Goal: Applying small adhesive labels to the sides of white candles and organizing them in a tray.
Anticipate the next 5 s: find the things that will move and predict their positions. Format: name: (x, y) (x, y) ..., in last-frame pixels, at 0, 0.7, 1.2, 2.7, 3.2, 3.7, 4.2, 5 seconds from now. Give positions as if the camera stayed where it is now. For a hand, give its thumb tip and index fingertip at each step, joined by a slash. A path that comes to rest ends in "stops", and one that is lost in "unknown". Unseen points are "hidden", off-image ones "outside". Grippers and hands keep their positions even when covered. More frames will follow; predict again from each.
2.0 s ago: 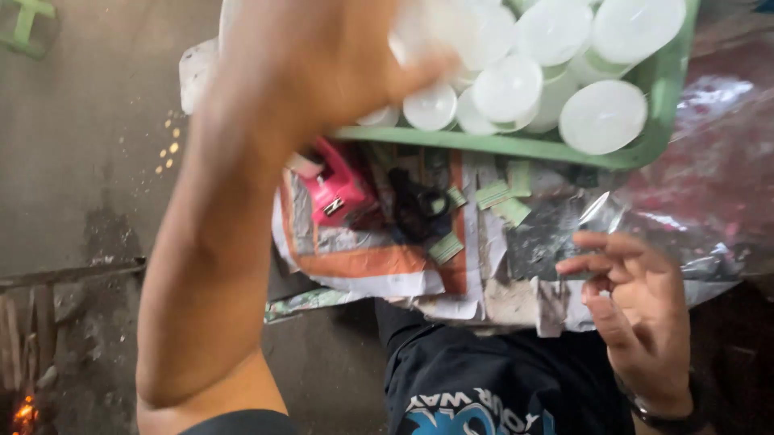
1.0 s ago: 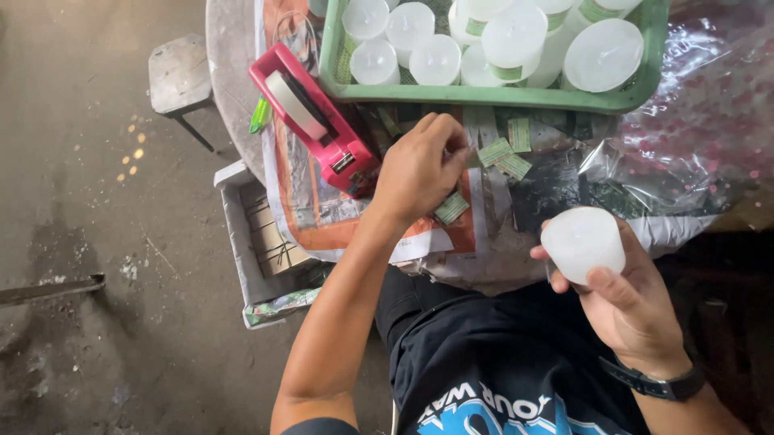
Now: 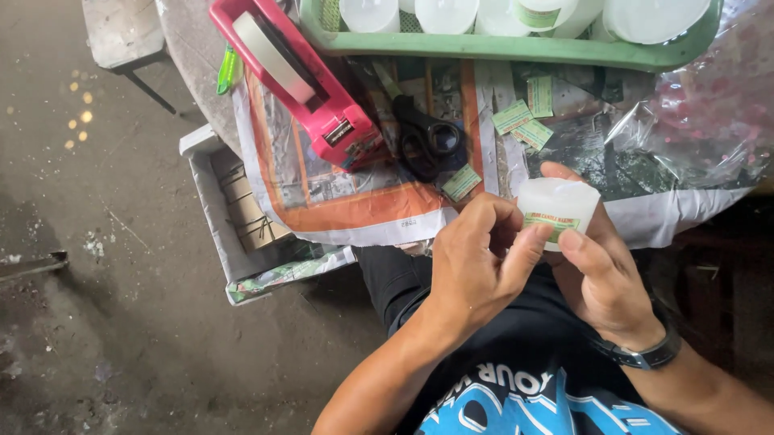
white candle: (556, 211) (579, 211) (605, 210) (551, 229) (547, 245) (569, 229) (558, 227) (525, 241)
small green label: (551, 227) (573, 229) (602, 234) (547, 250) (569, 248) (565, 251) (550, 249) (530, 254)
left hand: (543, 226)/(512, 235) (394, 176)/(391, 195) (323, 155)/(301, 133) (533, 255)/(499, 251) (511, 262)/(479, 219) (353, 162)/(320, 137) (305, 154)/(321, 154) (476, 243)/(489, 242)
right hand: (564, 234)/(550, 169) (585, 239)/(564, 171) (613, 241)/(582, 173) (552, 253)/(538, 182) (589, 246)/(498, 219) (577, 257)/(550, 180) (561, 254)/(536, 181) (539, 249)/(523, 205)

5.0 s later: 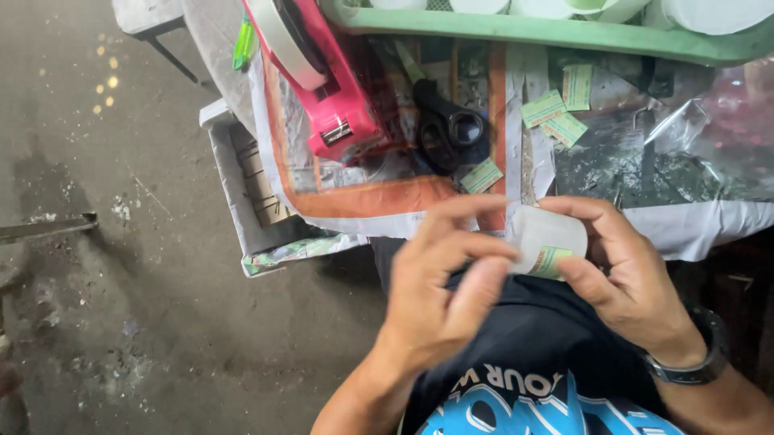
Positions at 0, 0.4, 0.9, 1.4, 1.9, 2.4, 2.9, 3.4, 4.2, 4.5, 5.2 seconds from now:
white candle: (547, 243) (545, 243) (543, 247) (553, 268) outside outside outside hidden hidden hidden hidden
white candle: hidden hidden hidden hidden outside outside outside (622, 243) (633, 234) (608, 220) (598, 230)
small green label: (551, 262) (554, 275) (554, 268) hidden hidden hidden outside hidden hidden hidden hidden
small green label: (481, 176) (481, 176) (481, 176) (481, 176) (481, 176) (481, 176) (481, 176) (499, 184) (533, 200) (578, 238) (571, 256)
left hand: (493, 254)/(508, 252) (542, 259)/(563, 264) (551, 256)/(550, 249) (565, 261)/(564, 219) outside unknown
right hand: (562, 257)/(548, 206) (566, 264)/(547, 216) (561, 268)/(540, 211) (558, 313)/(570, 238) (655, 220)/(736, 119) (684, 215)/(730, 145) (663, 239)/(700, 183) (605, 278)/(615, 166) (657, 249)/(624, 175) (576, 258)/(625, 160) (583, 264)/(608, 167)

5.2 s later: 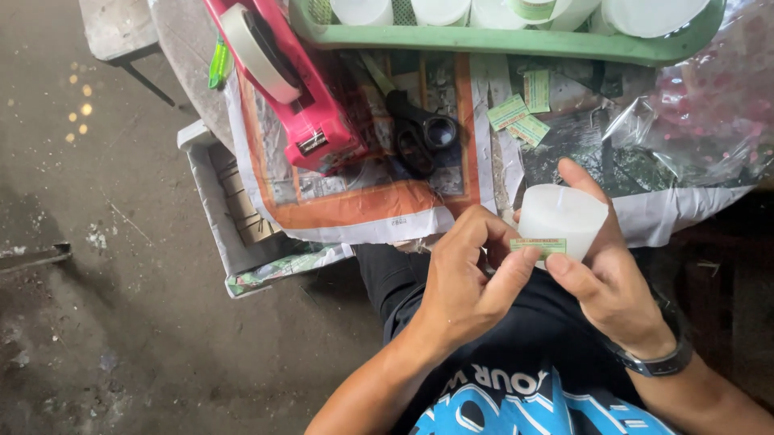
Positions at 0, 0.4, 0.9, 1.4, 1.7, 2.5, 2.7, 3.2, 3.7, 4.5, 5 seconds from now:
white candle: (561, 222) (553, 230) (548, 230) (567, 226) (564, 227) (545, 226) (530, 228) (538, 227) (552, 233) (550, 247) (540, 237)
small green label: (538, 248) (546, 250) (543, 250) (569, 242) (566, 241) (545, 246) (526, 249) (533, 252) (571, 245) (552, 276) (539, 264)
left hand: (531, 248)/(509, 259) (539, 253)/(506, 261) (534, 255)/(501, 263) (284, 130)/(285, 148) (288, 138)/(302, 144) (293, 187)/(299, 193) (418, 244)/(416, 241) (514, 248)/(478, 246) (505, 262)/(486, 203) (440, 221)/(428, 180) (286, 141)/(300, 160)
right hand: (551, 255)/(568, 164) (553, 263)/(549, 171) (549, 263)/(541, 174) (573, 252)/(553, 165) (572, 252)/(554, 165) (547, 250)/(531, 167) (528, 252)/(522, 172) (535, 260)/(539, 171) (584, 248)/(505, 193) (558, 287)/(537, 183) (542, 277)/(532, 196)

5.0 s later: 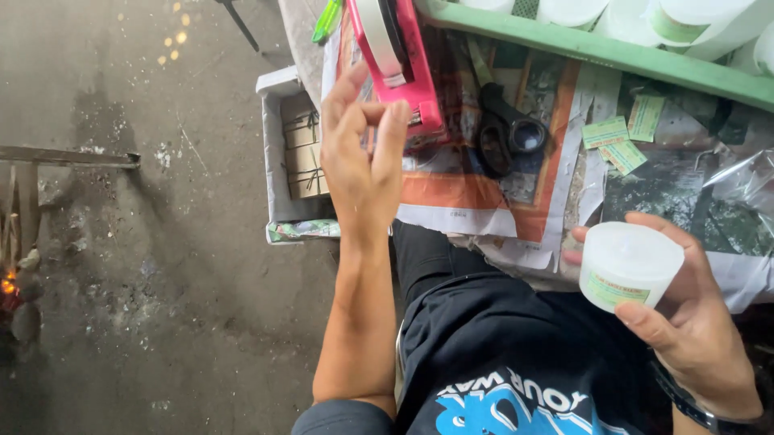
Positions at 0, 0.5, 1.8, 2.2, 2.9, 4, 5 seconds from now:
white candle: (629, 267) (600, 262) (588, 259) (583, 283) outside outside outside
white candle: (487, 5) (487, 5) (487, 5) (487, 5) (487, 5) (671, 251) (668, 271)
small green label: (617, 294) (613, 290) (583, 275) hidden hidden hidden hidden
small green label: (605, 132) (605, 132) (605, 132) (605, 132) (605, 132) (605, 132) (635, 187)
left hand: (402, 105)/(403, 127) (399, 150)/(398, 162) (590, 271)/(585, 244) (592, 245)/(598, 224) outside (687, 275)/(726, 189) (618, 185)/(607, 186)
right hand: (618, 308)/(628, 223) (621, 293)/(624, 227) (590, 289)/(589, 234) (574, 325)/(592, 258) (704, 283)/(757, 228) (649, 305)/(708, 207) (675, 295)/(681, 219)

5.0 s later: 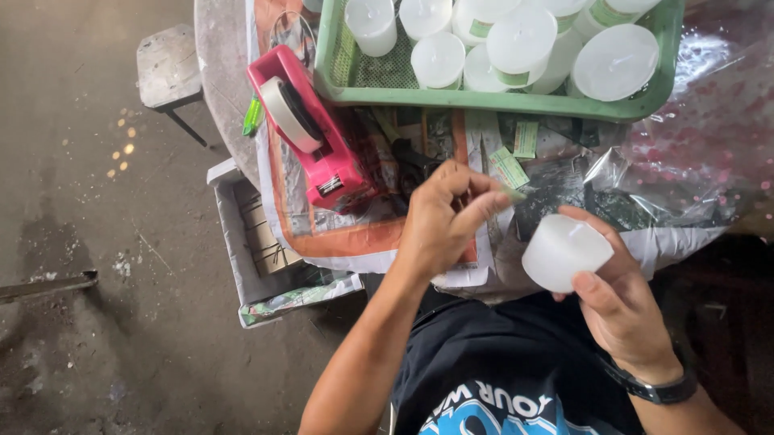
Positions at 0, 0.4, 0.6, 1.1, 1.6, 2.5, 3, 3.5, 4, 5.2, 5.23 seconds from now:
white candle: (566, 254) (543, 239) (538, 242) (531, 248) (539, 242) (516, 228) (508, 223) (535, 220) (563, 237) (501, 242) (499, 245)
small green label: (513, 195) (526, 258) (521, 262) (533, 267) (558, 255) (554, 225) (554, 222) (586, 211) (592, 248) (511, 262) (509, 265)
left hand: (504, 196)/(499, 198) (533, 262)/(510, 267) (520, 262)/(499, 270) (524, 263)/(494, 272) (490, 288)/(480, 266) (553, 271)/(502, 177) (549, 269)/(491, 168) (478, 259)/(473, 199) (260, 249)/(246, 248) (388, 270)/(386, 276) (420, 284)/(411, 287)
right hand: (577, 272)/(568, 210) (568, 255)/(557, 198) (540, 266)/(551, 197) (541, 273)/(542, 203) (566, 260)/(536, 203) (558, 232)/(520, 200) (562, 233)/(520, 201) (588, 227)/(523, 198) (590, 263)/(575, 194) (514, 268)/(509, 201) (512, 270)/(509, 202)

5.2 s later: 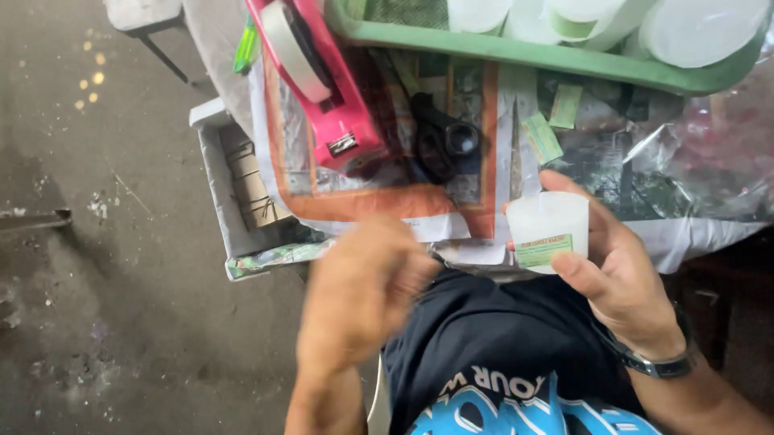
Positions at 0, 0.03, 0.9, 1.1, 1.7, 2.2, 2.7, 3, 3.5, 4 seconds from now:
white candle: (549, 232) (547, 234) (562, 262) (563, 247) (565, 245) (557, 249) (542, 239) (544, 238) (550, 251) (543, 253)
small green label: (544, 251) (541, 253) (585, 274) (579, 256) (569, 258) (560, 263) (551, 258) (556, 255) (556, 271) (540, 273)
left hand: (417, 254)/(413, 259) (456, 273)/(441, 274) (501, 262)/(458, 229) (511, 262)/(480, 218) (473, 242)/(460, 196) (320, 131)/(328, 152) (343, 181)/(344, 191) (359, 226)/(366, 228) (555, 254)/(550, 257) (542, 265)/(531, 248)
right hand: (554, 260)/(549, 183) (550, 262)/(549, 184) (607, 273)/(522, 221) (596, 263)/(531, 204) (588, 271)/(564, 187) (577, 276)/(555, 206) (572, 260)/(557, 208) (578, 243)/(545, 205) (571, 255)/(530, 213) (533, 279)/(526, 221)

